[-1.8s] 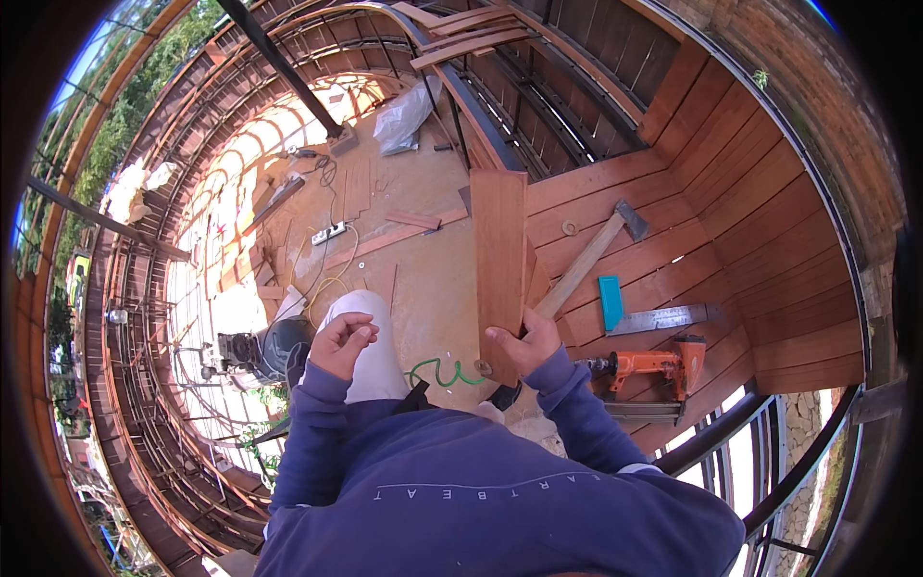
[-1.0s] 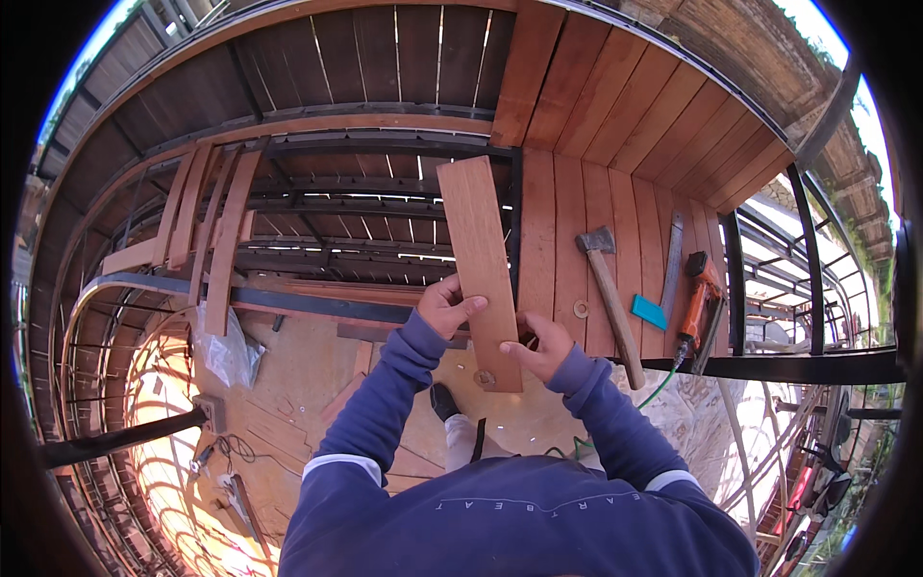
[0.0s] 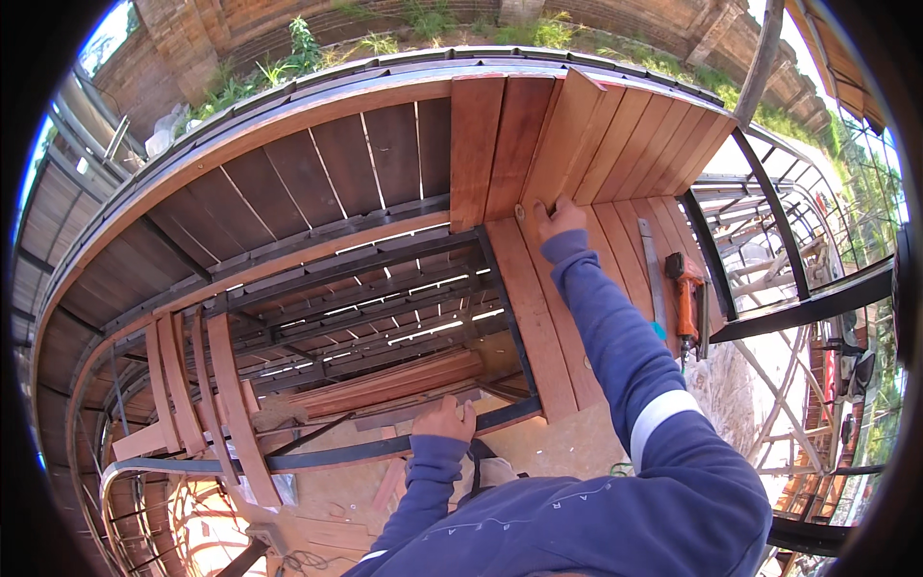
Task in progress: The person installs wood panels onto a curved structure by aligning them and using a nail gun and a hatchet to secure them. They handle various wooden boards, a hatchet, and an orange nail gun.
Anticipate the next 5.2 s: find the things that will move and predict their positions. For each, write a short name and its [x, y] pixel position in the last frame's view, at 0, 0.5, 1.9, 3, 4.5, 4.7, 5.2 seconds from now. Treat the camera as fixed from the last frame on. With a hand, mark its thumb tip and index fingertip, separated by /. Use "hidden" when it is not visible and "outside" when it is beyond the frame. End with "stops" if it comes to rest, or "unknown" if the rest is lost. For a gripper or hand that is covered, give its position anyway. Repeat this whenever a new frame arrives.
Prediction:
short wooden plank: [560, 149] [549, 141] [538, 141] [564, 290] [493, 393] [545, 309] [590, 164]
small wooden ring: [591, 360] [591, 360] [591, 360] hidden [569, 347] [628, 334] hidden
left hand: [468, 404]/[454, 413] [468, 401]/[453, 407] [456, 393]/[443, 402] [453, 353]/[456, 352] [502, 415]/[487, 375] [543, 365]/[507, 321] [627, 179]/[574, 103]
right hand: [537, 202]/[550, 207] [528, 199]/[541, 200] [516, 177]/[533, 187] [546, 330]/[534, 324] [574, 345]/[573, 343] [627, 317]/[626, 312] [555, 228]/[561, 226]

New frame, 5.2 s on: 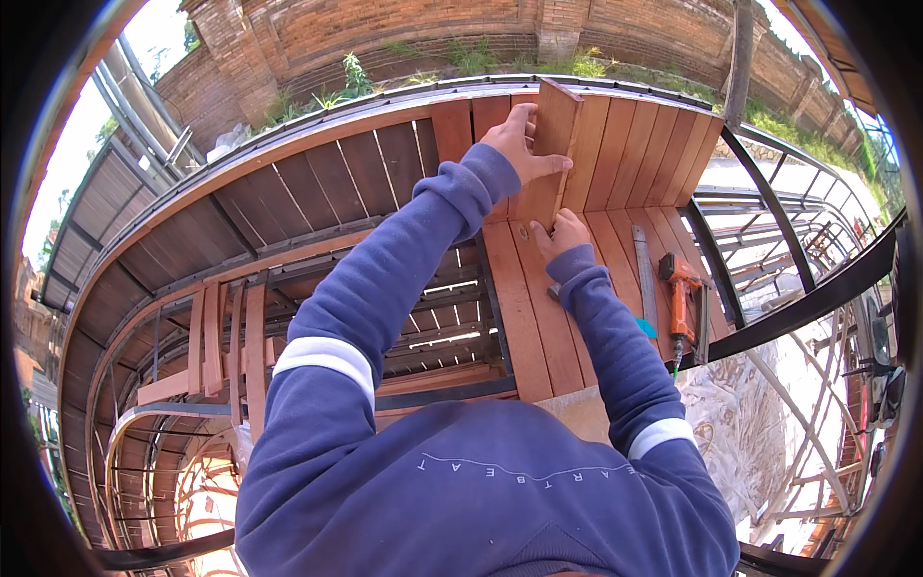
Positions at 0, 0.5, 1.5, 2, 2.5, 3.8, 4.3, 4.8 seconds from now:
short wooden plank: [548, 162] [522, 157] [500, 152] [497, 148] [529, 177] [441, 401] stops
small wooden ring: hidden hidden [525, 145] [535, 157] [547, 171] [532, 368] [528, 368] [522, 367]
orange nail gun: [681, 296] [681, 296] [681, 296] [681, 296] [681, 296] [681, 296] [681, 296] [680, 277]
left hand: [572, 167]/[531, 114] [545, 126]/[529, 89] [544, 119]/[533, 96] [544, 123]/[538, 100] [532, 143]/[539, 131] [522, 368]/[521, 363] [521, 362]/[512, 363] [515, 365]/[505, 364]
right hand: [534, 225]/[543, 225] [524, 215]/[536, 219] [529, 155]/[533, 147] [525, 154]/[528, 149] [554, 180]/[560, 180] [541, 363]/[544, 361] [601, 327]/[609, 318] [670, 296]/[690, 285]

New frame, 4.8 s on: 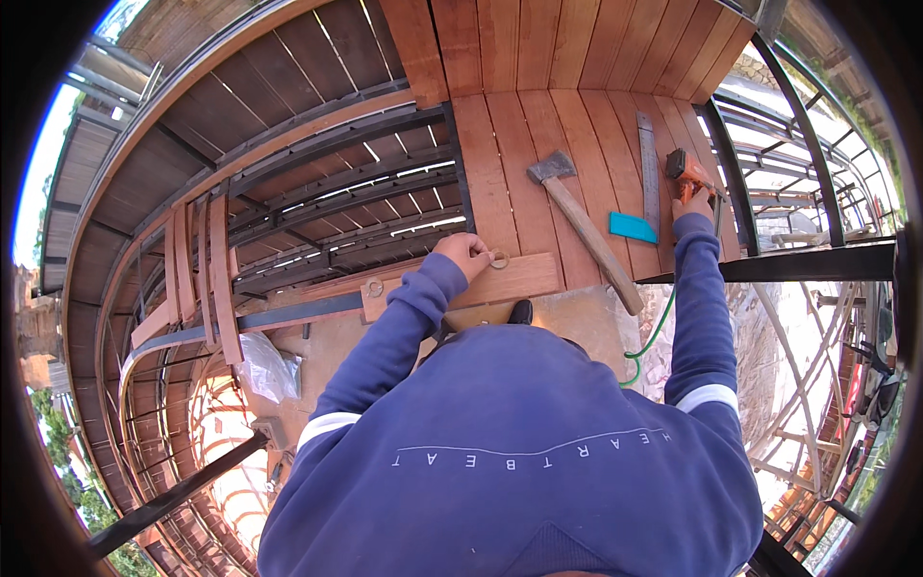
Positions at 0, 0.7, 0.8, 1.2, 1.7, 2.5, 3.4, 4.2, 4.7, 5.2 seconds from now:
short wooden plank: [467, 286] [467, 286] [467, 286] [467, 286] [467, 286] [467, 286] [467, 286] [467, 286] [417, 296] [420, 296]
small wooden ring: [498, 260] [440, 266] [443, 265] [454, 266] [456, 264] [456, 266] [455, 265] [423, 266] [403, 267] [414, 259]
orange nail gun: [691, 180] [661, 311] [609, 328] [480, 324] [468, 302] [461, 287] [472, 289] [469, 296] stops
left hand: [489, 257]/[479, 255] [430, 266]/[424, 266] [432, 265]/[428, 265] [445, 263]/[440, 264] [446, 261]/[442, 263] [446, 262]/[442, 265] [445, 263]/[441, 266] [419, 265]/[421, 246] [417, 318]/[404, 269] [419, 283]/[417, 265]
right hand: [677, 200]/[701, 193] [644, 343]/[650, 326] [598, 359]/[603, 350] [482, 349]/[491, 347] [473, 328]/[484, 326] [469, 316]/[482, 325] [478, 322]/[487, 326] [474, 320]/[482, 319] [473, 325]/[481, 323] [475, 325]/[487, 325]

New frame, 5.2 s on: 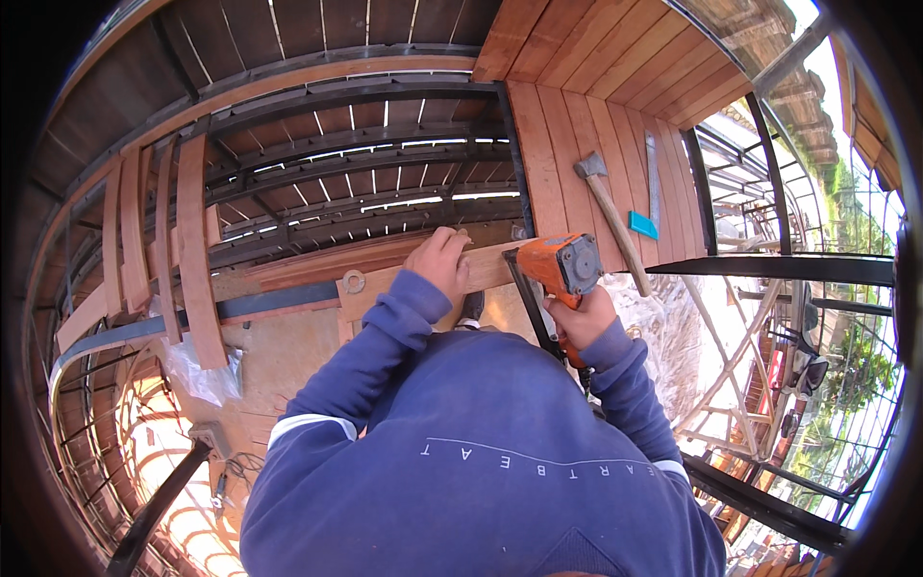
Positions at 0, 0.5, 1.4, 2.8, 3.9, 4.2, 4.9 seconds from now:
small wooden ring: [463, 235] [464, 238] [465, 237] [480, 239] [484, 251] stops
orange nail gun: [560, 276] [564, 271] [564, 270] [567, 287] stops
left hand: [468, 261]/[466, 241] [468, 257]/[465, 248] [470, 256]/[466, 247] [474, 239]/[472, 234] [488, 241]/[478, 241] [479, 248]/[473, 244] [479, 246]/[473, 246]
right hand: [546, 303]/[551, 303] [552, 299]/[557, 305] [555, 300]/[560, 308] [555, 317]/[556, 312] [549, 326]/[549, 306] [550, 324]/[550, 305] [555, 321]/[556, 300]

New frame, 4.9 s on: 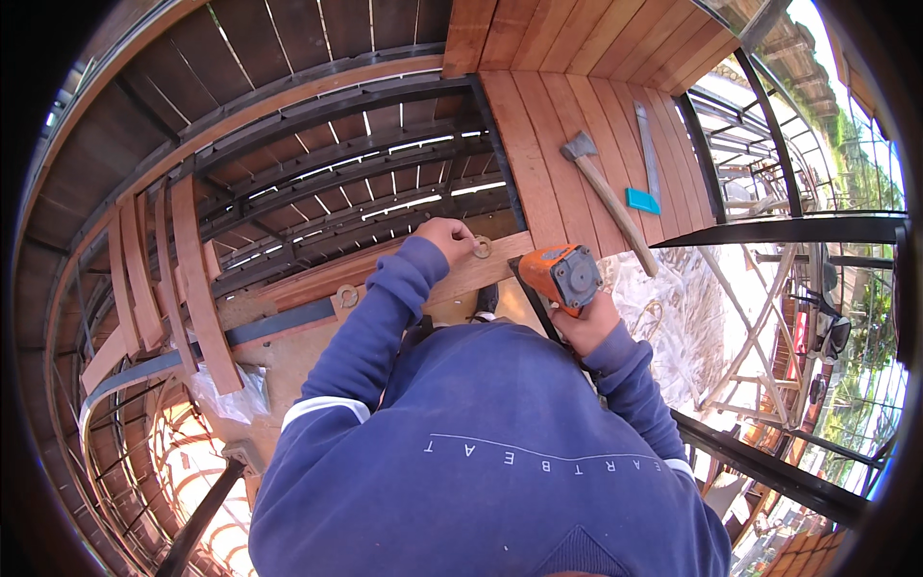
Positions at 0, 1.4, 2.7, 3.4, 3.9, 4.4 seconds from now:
small wooden ring: [482, 248] [486, 246] [487, 244] [482, 247] [469, 248] [461, 253]
orange nail gun: [561, 281] [547, 274] [536, 276] [595, 287] [683, 196] [672, 177]
left hand: [473, 244]/[467, 245] [479, 242]/[471, 245] [479, 241]/[472, 243] [465, 247]/[459, 247] [462, 241]/[457, 237] [457, 249]/[448, 249]
right hand: [555, 313]/[554, 291] [548, 306]/[545, 287] [536, 307]/[535, 286] [590, 312]/[590, 308] [679, 218]/[695, 191] [665, 196]/[677, 176]

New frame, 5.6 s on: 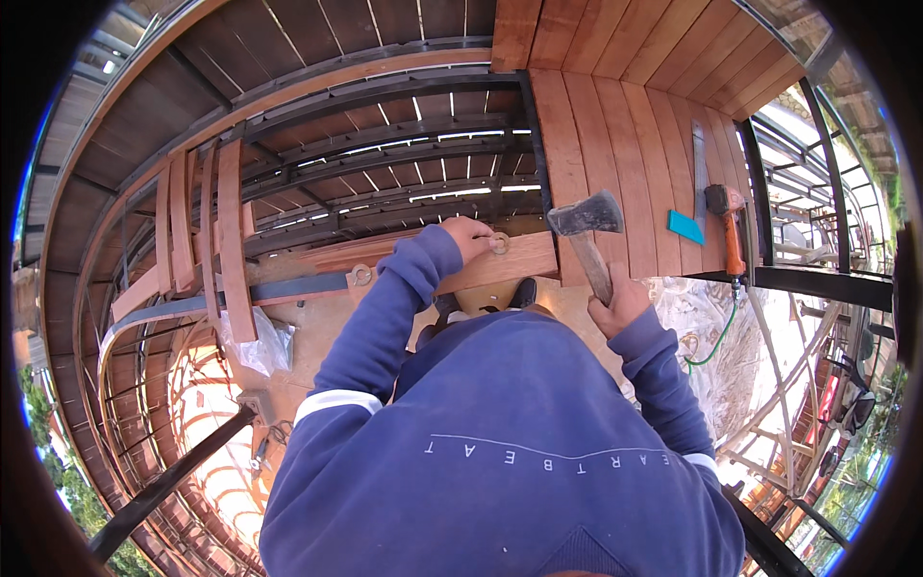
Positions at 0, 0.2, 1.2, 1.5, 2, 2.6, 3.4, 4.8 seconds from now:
hatchet with wooden handle: [596, 267] [583, 271] [560, 274] [561, 278] [556, 280] [589, 290] [584, 244] [562, 261]
right hand: [595, 297]/[606, 270] [586, 298]/[591, 256] [575, 301]/[565, 248] [574, 301]/[570, 250] [566, 307]/[566, 251] [601, 301]/[599, 280] [597, 246]/[594, 234] [571, 279]/[585, 266]

